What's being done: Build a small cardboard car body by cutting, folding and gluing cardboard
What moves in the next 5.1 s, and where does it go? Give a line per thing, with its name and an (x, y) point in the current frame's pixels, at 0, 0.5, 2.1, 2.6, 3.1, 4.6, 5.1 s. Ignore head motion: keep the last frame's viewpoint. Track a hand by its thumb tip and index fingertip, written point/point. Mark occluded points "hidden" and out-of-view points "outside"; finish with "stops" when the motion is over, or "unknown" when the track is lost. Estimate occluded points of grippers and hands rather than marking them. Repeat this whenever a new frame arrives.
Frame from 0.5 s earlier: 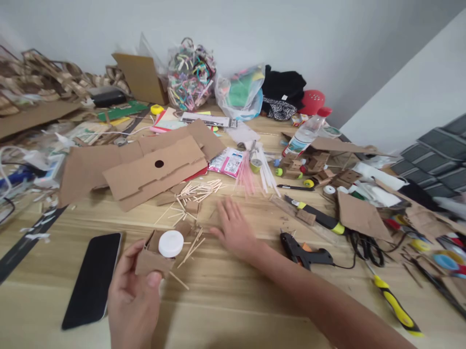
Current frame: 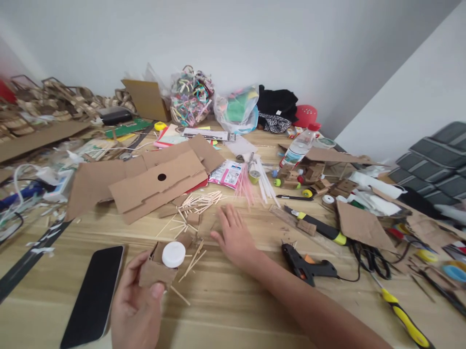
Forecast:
small cardboard car body with white wheels: (162, 265) (189, 251) (242, 235) stops
cardboard panel with a round hole: (162, 181) (162, 181) (162, 181) (162, 181) (162, 181) (116, 174) (121, 174)
rectangular cardboard sheet with a taped edge: hidden hidden hidden hidden hidden (172, 159) (195, 152)
left hand: (164, 272)/(148, 256) (195, 257)/(182, 241) unknown
right hand: (204, 231)/(211, 210) (231, 310)/(213, 293) unknown

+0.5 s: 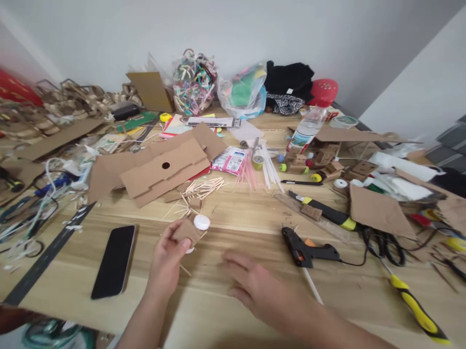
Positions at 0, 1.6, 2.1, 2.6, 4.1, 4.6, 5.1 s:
small cardboard car body with white wheels: (190, 231) (244, 219) stops
cardboard panel with a round hole: (166, 170) (166, 170) (166, 170) (166, 170) (126, 165) (130, 164) (152, 164)
rectangular cardboard sheet with a taped edge: hidden hidden hidden hidden (176, 148) (196, 141) (241, 185)

